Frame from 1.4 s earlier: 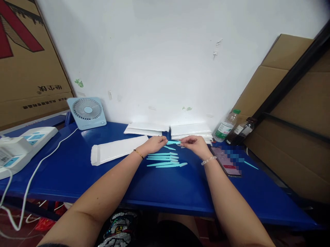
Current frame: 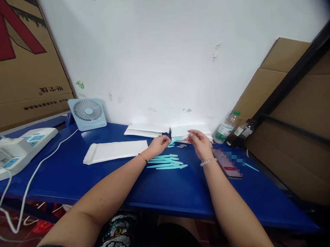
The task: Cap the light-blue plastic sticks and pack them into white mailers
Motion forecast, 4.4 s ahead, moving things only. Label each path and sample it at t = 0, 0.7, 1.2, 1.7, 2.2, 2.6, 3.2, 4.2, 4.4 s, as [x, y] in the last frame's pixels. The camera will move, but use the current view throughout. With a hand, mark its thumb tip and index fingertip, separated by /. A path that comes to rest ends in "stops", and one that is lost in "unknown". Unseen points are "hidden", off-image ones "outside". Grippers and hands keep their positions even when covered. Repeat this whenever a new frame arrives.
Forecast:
bunch of light-blue plastic sticks: [166, 162] [166, 162] [166, 162] [166, 162] [166, 162] [166, 162] [166, 162] [167, 159] [171, 158]
light-blue plastic stick: [175, 140] [175, 141] [166, 156] hidden hidden hidden hidden hidden hidden
light-blue plastic stick: hidden hidden [168, 146] [171, 145] [174, 142] [172, 144] [168, 150] hidden hidden
small clear plastic cap: [181, 146] [181, 146] [180, 145] [182, 144] [183, 139] [178, 141] hidden hidden hidden
left hand: [171, 141]/[169, 144] [171, 141]/[169, 145] [166, 148]/[165, 146] [164, 144]/[163, 147] [168, 143]/[166, 146] [169, 144]/[167, 147] [160, 146]/[159, 147] [166, 152]/[164, 147] [166, 165]/[166, 153]
right hand: [190, 135]/[188, 132] [187, 136]/[185, 134] [183, 146]/[181, 145] [184, 147]/[183, 146] [185, 138]/[187, 135] [181, 140]/[182, 140] [185, 146]/[184, 147] [176, 150]/[175, 150] [177, 168]/[172, 151]

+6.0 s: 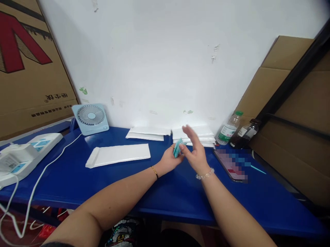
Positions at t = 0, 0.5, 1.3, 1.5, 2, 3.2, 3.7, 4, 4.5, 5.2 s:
white bubble mailer: [119, 154] [119, 154] [155, 131] [160, 133] [164, 140] hidden [131, 134] [141, 111] [141, 128] [162, 134]
white bubble mailer: [199, 131] [199, 131] [199, 131] [199, 131] [199, 131] [199, 131] [199, 131] [199, 131] [189, 133] [169, 132]
bunch of light-blue plastic sticks: [177, 148] [189, 147] [190, 146] [191, 146] [201, 140] hidden hidden hidden hidden hidden
left hand: [184, 156]/[183, 150] [172, 165]/[174, 143] [139, 118]/[136, 116] [143, 121]/[127, 116] [167, 153]/[169, 130] unknown
right hand: [179, 146]/[183, 129] [184, 140]/[182, 142] [179, 143]/[183, 146] [179, 143]/[188, 147] [190, 136]/[192, 137] [164, 116]/[165, 100] [155, 121]/[164, 126] [168, 105]/[168, 114] [200, 129]/[208, 125] [188, 123]/[195, 112]

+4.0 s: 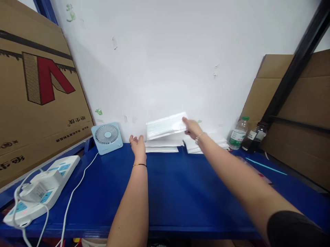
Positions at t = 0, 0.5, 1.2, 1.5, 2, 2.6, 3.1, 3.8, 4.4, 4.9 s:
white bubble mailer: [167, 126] [163, 142] [168, 142] stops
white bubble mailer: [206, 140] [204, 140] [204, 142] [187, 159] [185, 157] [162, 157] [151, 157] [142, 158] stops
bunch of light-blue plastic sticks: hidden hidden hidden hidden [195, 166] [180, 165] [177, 176] [185, 179] stops
light-blue plastic stick: hidden hidden hidden hidden hidden hidden hidden [196, 163] [194, 158] [189, 159]
left hand: [143, 136]/[133, 135] [153, 142]/[145, 139] [192, 160]/[183, 132] [167, 163]/[175, 149] [168, 154]/[173, 146] unknown
right hand: [182, 118]/[183, 126] [213, 136]/[219, 132] [211, 133]/[214, 122] [202, 153]/[203, 147] [194, 176]/[187, 158] [192, 172]/[185, 158] [190, 183]/[180, 170] [198, 165]/[197, 166] [196, 160]/[197, 165] [197, 177]/[197, 173]

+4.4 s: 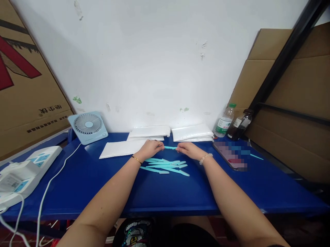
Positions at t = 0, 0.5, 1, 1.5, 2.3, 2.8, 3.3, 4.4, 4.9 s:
light-blue plastic stick: hidden [167, 163] [165, 149] [166, 151] hidden hidden hidden hidden hidden
light-blue plastic stick: hidden hidden hidden [164, 160] [164, 153] hidden hidden hidden hidden
light-blue plastic stick: hidden hidden hidden hidden [173, 164] [172, 153] [164, 153] hidden hidden
light-blue plastic stick: hidden hidden hidden hidden hidden [158, 160] [158, 160] [170, 156] [158, 155]
small clear plastic cap: [176, 148] [180, 150] [184, 151] hidden hidden hidden hidden hidden hidden
left hand: [164, 147]/[162, 151] [163, 149]/[161, 149] [163, 147]/[160, 151] [162, 160]/[159, 159] [161, 150]/[160, 148] [166, 152]/[163, 155] [154, 162]/[152, 160] [167, 159]/[164, 159] [157, 153]/[156, 148]
right hand: [177, 149]/[178, 153] [175, 164]/[176, 161] [184, 145]/[187, 146] [178, 152]/[179, 153] [182, 152]/[183, 151] [179, 154]/[181, 153] [179, 150]/[179, 151] [179, 160]/[181, 158] [183, 151]/[184, 151]

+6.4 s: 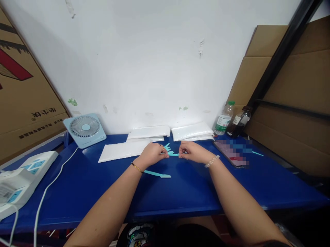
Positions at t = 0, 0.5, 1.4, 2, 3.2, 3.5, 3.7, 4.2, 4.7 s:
light-blue plastic stick: [173, 154] [162, 155] hidden hidden hidden hidden hidden hidden hidden
light-blue plastic stick: [156, 174] [156, 174] [167, 147] [168, 147] [168, 169] stops
light-blue plastic stick: hidden hidden hidden hidden hidden [164, 150] [165, 149] [168, 149] [167, 167]
small clear plastic cap: [166, 176] [166, 176] [180, 141] [180, 143] [179, 173] stops
small clear plastic cap: hidden hidden hidden hidden [181, 149] [182, 152] [179, 148] [176, 149] [178, 167]
left hand: [169, 157]/[166, 158] [158, 163]/[157, 156] [165, 150]/[162, 152] [165, 149]/[163, 151] [167, 161]/[166, 162] [159, 156]/[159, 155] [159, 153]/[158, 155] [162, 152]/[161, 154] [165, 160]/[163, 159]
right hand: [180, 157]/[181, 157] [187, 148]/[187, 149] [184, 143]/[183, 141] [182, 141]/[182, 142] [183, 156]/[183, 156] [186, 158]/[185, 158] [181, 151]/[181, 152] [178, 149]/[177, 151] [183, 152]/[182, 153]

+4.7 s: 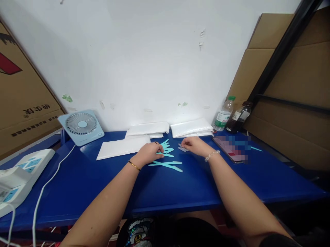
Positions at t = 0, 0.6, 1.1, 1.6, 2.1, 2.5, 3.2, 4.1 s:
light-blue plastic stick: [165, 154] [165, 147] [165, 146] [166, 146] [169, 152] [167, 158] stops
light-blue plastic stick: hidden hidden hidden hidden hidden [165, 148] [168, 151] [169, 155]
small clear plastic cap: [181, 145] [180, 145] [177, 147] [173, 145] [174, 152] [176, 158] stops
small clear plastic cap: hidden hidden hidden hidden hidden [182, 144] [181, 149] [175, 155]
left hand: [164, 157]/[162, 155] [159, 149]/[158, 150] [159, 149]/[158, 149] [159, 149]/[158, 150] [165, 156]/[163, 155] [159, 152]/[159, 152] [158, 153]/[161, 154] [162, 154]/[164, 157]
right hand: [182, 148]/[182, 150] [183, 151]/[182, 151] [181, 150]/[178, 151] [177, 146]/[174, 144] [177, 150]/[175, 148] [189, 148]/[187, 148] [183, 155]/[182, 153] [177, 155]/[175, 156]

